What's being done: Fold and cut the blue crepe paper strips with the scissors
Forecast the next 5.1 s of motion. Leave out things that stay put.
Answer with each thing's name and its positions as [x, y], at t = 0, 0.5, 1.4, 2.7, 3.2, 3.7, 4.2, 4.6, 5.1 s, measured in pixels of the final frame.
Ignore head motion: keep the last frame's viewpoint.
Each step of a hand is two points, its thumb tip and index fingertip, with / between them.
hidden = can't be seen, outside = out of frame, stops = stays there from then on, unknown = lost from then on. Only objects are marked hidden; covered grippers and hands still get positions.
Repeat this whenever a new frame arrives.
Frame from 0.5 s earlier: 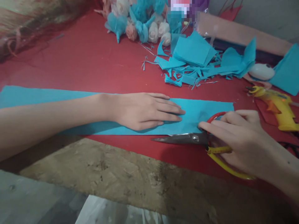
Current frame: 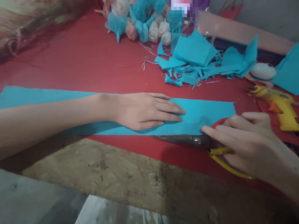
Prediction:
long blue crepe paper strip: [126, 117] [141, 116] [142, 115] [142, 115] [152, 116] stops
scissors with red and yellow handles: [207, 142] [230, 142] [218, 139] [218, 141] [235, 146] [233, 144] [222, 139] [215, 138] [216, 139]
left hand: [163, 125]/[181, 123] [165, 122]/[183, 120] [161, 123]/[180, 122] [162, 123]/[180, 122] [160, 124]/[176, 126] [160, 124]/[178, 125] stops
right hand: [224, 140]/[205, 133] [240, 137]/[224, 132] [231, 139]/[213, 127] [228, 137]/[213, 133] [244, 144]/[228, 133] [243, 143]/[225, 130] [233, 140]/[215, 128] [226, 137]/[209, 126] [223, 134]/[211, 130]

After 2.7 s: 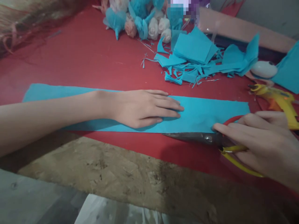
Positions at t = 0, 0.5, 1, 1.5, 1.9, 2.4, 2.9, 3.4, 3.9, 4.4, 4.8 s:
long blue crepe paper strip: [141, 114] [151, 114] stops
scissors with red and yellow handles: [218, 139] [235, 144] [233, 142] [222, 138] [215, 136] [216, 137] [217, 142] [217, 139] [207, 136] [207, 139] [209, 140]
left hand: [161, 122]/[180, 120] [160, 123]/[176, 125] [160, 122]/[178, 123] [161, 127]/[179, 121] [161, 127]/[179, 121] [162, 128]/[179, 122] [161, 125]/[179, 124] [162, 123]/[179, 122] unknown
right hand: [228, 135]/[213, 131] [244, 142]/[228, 131] [243, 142]/[225, 128] [233, 138]/[215, 126] [226, 136]/[209, 125] [223, 132]/[211, 128] [232, 138]/[214, 130] [226, 139]/[212, 128] [215, 136]/[201, 126] [215, 133]/[200, 128] [219, 135]/[204, 132]

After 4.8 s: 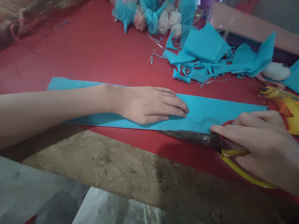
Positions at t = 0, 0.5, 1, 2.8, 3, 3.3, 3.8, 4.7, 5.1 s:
long blue crepe paper strip: [156, 112] [158, 116] [163, 120] [162, 121] [160, 120] [157, 117] [157, 114] [155, 114] [154, 114]
scissors with red and yellow handles: [215, 141] [225, 144] [243, 150] [245, 160] [244, 158] [237, 157] [239, 155] [238, 151] [241, 153]
left hand: [170, 119]/[185, 120] [172, 120]/[191, 119] [168, 125]/[184, 123] [165, 138]/[186, 126] [162, 136]/[182, 125] [155, 132]/[178, 124] [155, 132]/[182, 135] [162, 125]/[184, 129] [161, 134]/[180, 137]
right hand: [227, 136]/[211, 133] [233, 139]/[220, 135] [257, 148]/[236, 136] [252, 164]/[240, 145] [252, 162]/[242, 145] [253, 164]/[237, 144] [251, 161]/[237, 144] [254, 163]/[234, 134] [258, 168]/[242, 139]

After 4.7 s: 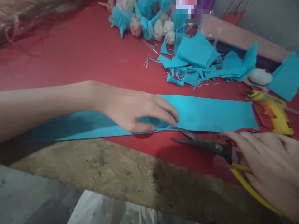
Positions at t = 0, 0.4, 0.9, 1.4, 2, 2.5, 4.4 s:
long blue crepe paper strip: [149, 116] [148, 116] [149, 118] [149, 115] [150, 124] [155, 127] [159, 125]
scissors with red and yellow handles: [228, 151] [231, 153] [223, 148] [213, 141] [204, 140] [216, 143] hidden
left hand: [156, 127]/[177, 130] [154, 135]/[173, 138] [155, 130]/[183, 133] [162, 123]/[178, 121] [160, 118]/[182, 128] [165, 139]/[182, 132] [167, 138]/[181, 131]
right hand: [242, 162]/[223, 135] [246, 167]/[231, 139] [238, 158]/[223, 134] [224, 147]/[211, 128] [217, 142]/[200, 126] [232, 144]/[209, 128] unknown

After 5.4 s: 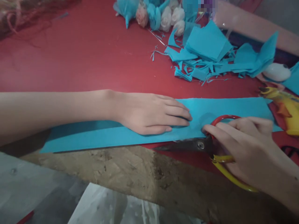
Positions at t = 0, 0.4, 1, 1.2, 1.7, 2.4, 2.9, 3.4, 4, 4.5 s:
long blue crepe paper strip: [163, 123] [164, 122] [165, 122] [173, 120] [179, 117] stops
scissors with red and yellow handles: [210, 147] [211, 147] [212, 150] [217, 148] [228, 149] [219, 143] [215, 141] [214, 140] [207, 138] [208, 139]
left hand: [172, 132]/[189, 130] [171, 131]/[189, 129] [172, 131]/[190, 130] [175, 130]/[191, 128] [171, 129]/[187, 125] [169, 140]/[188, 124] [169, 140]/[188, 124] [170, 142]/[189, 123] [170, 141]/[190, 124] [163, 138]/[188, 125]
right hand: [222, 146]/[205, 131] [225, 144]/[207, 134] [223, 143]/[209, 135] [232, 144]/[215, 137] [241, 148]/[224, 135] [237, 143]/[216, 135] [236, 144]/[214, 133] [231, 141]/[214, 134] [223, 138]/[210, 135] [225, 138]/[209, 134]

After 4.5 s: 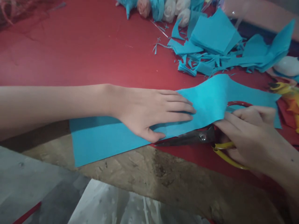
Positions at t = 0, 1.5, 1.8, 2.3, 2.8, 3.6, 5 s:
scissors with red and yellow handles: [212, 136] [210, 135] [211, 134] [213, 136] [215, 138] [219, 137] hidden
left hand: [165, 135]/[192, 122] [147, 147]/[179, 122] [148, 150]/[179, 122] unknown
right hand: [230, 135]/[213, 132] [226, 132]/[208, 127] [228, 131]/[210, 127] [235, 133]/[209, 124] [236, 131]/[212, 127] [242, 136]/[216, 126] unknown

